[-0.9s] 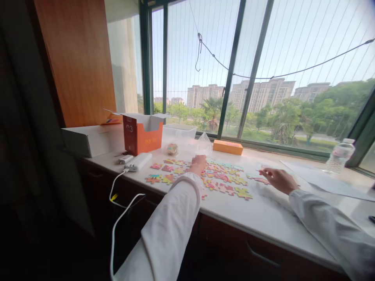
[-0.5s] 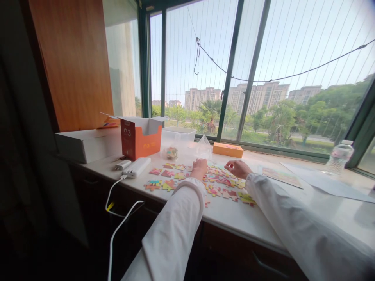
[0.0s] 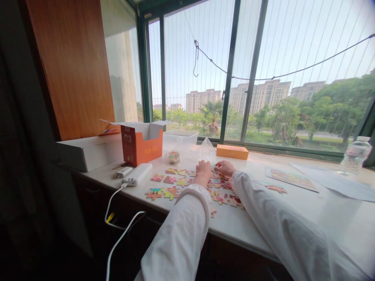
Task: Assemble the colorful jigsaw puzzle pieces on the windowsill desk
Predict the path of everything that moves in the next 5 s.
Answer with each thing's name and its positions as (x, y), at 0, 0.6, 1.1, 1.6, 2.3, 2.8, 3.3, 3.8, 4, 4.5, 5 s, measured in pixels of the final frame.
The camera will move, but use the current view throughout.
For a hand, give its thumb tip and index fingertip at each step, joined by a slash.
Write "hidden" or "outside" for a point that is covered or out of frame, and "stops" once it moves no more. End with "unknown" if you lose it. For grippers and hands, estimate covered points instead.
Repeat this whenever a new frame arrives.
mint green jigsaw piece: (213, 169) (222, 160) (291, 174) (285, 175) (283, 184) (281, 183) (289, 186) (284, 184) (285, 185) stops
left hand: (209, 170)/(209, 166) (220, 165)/(220, 154) (217, 162)/(222, 159) (230, 154)/(232, 155) (270, 186)/(279, 186) (271, 186)/(280, 187) (258, 180)/(259, 176) (262, 184)/(260, 181) (260, 183)/(259, 178) stops
right hand: (214, 168)/(215, 167) (228, 159)/(227, 157) (291, 174)/(292, 180) (286, 176)/(291, 183) (289, 184)/(290, 183) (289, 185)/(287, 181) (293, 181)/(296, 182) (288, 189)/(293, 189) (289, 189)/(293, 188) (289, 189)/(290, 185) (290, 189)/(290, 185)

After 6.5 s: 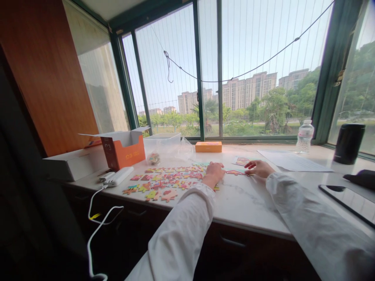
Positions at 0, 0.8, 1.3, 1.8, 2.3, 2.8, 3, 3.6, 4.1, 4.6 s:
mint green jigsaw piece: hidden hidden hidden (199, 165) (197, 161) (221, 153) (246, 157) (255, 166) (254, 169) (252, 171)
left hand: (224, 171)/(223, 168) (198, 155)/(199, 156) (196, 167)/(198, 160) (194, 166)/(196, 162) (194, 164)/(195, 160) (198, 156)/(199, 151) (199, 154)/(202, 152) (207, 151)/(208, 153) (236, 159)/(238, 161) (230, 168)/(233, 166)
right hand: (245, 171)/(245, 168) (244, 164)/(245, 166) (231, 164)/(233, 166) (199, 165)/(200, 164) (197, 164)/(199, 160) (222, 152)/(224, 151) (249, 155)/(249, 156) (259, 167)/(258, 166) (259, 170)/(259, 168) (259, 166)/(258, 165)

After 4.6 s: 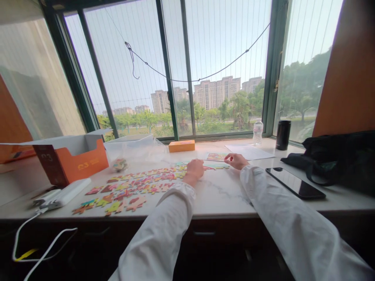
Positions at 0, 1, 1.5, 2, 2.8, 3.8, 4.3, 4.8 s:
left hand: (201, 167)/(203, 164) (193, 164)/(191, 166) (196, 165)/(198, 163) (197, 167)/(201, 165) (198, 168)/(200, 167) (201, 169)/(201, 168) (209, 170)/(207, 169) (180, 199)/(182, 193)

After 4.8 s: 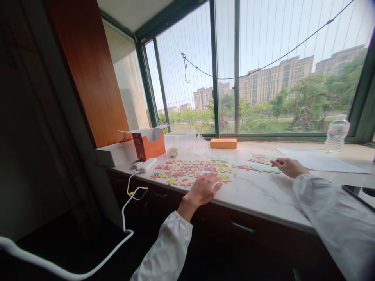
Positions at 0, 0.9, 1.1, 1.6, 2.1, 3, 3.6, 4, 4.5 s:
mint green jigsaw piece: hidden hidden hidden hidden hidden hidden (219, 161) (219, 159) (214, 155)
left hand: (222, 185)/(223, 181) (205, 182)/(205, 177) (191, 187)/(193, 181) (188, 185)/(189, 180) (186, 183)/(188, 179) (208, 174)/(207, 176) (209, 157)/(211, 157) stops
right hand: (271, 161)/(274, 167) (273, 163)/(275, 168) (273, 162)/(275, 168) (277, 165)/(278, 169) (275, 163)/(279, 166) (222, 173)/(220, 173) (219, 157)/(219, 156) (217, 160)/(217, 158) (215, 158)/(216, 154)

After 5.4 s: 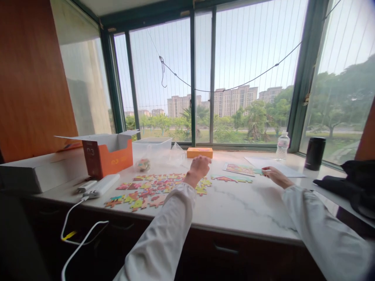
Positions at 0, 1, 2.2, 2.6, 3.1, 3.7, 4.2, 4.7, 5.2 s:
pale green jigsaw piece: hidden hidden hidden hidden hidden hidden (205, 173) (204, 159) (253, 165)
left hand: (205, 165)/(211, 164) (242, 182)/(240, 185) (224, 175)/(225, 173) (223, 178)/(225, 176) (209, 172)/(210, 170) (202, 175)/(200, 170) (203, 174)/(199, 171) (201, 163)/(201, 155) (216, 171)/(223, 166)

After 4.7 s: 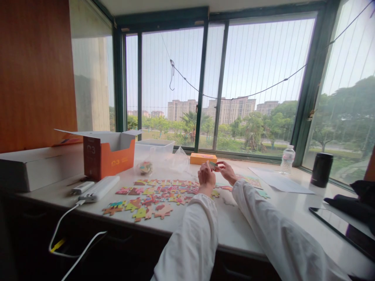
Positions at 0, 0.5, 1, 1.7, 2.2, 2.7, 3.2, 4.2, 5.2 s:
pale green jigsaw piece: (213, 166) (264, 177) (271, 190) (276, 194) (274, 193) (275, 196) stops
left hand: (210, 170)/(209, 162) (225, 181)/(232, 176) (227, 183)/(231, 182) (222, 181)/(228, 181) (216, 182)/(219, 178) (211, 178)/(213, 175) (218, 189)/(212, 186) unknown
right hand: (215, 167)/(216, 165) (264, 176)/(264, 176) (272, 187)/(271, 188) (274, 193)/(273, 190) (269, 190)/(271, 188) (276, 187)/(273, 183) (276, 191)/(272, 187) (275, 193)/(272, 191) (276, 193)/(273, 190)

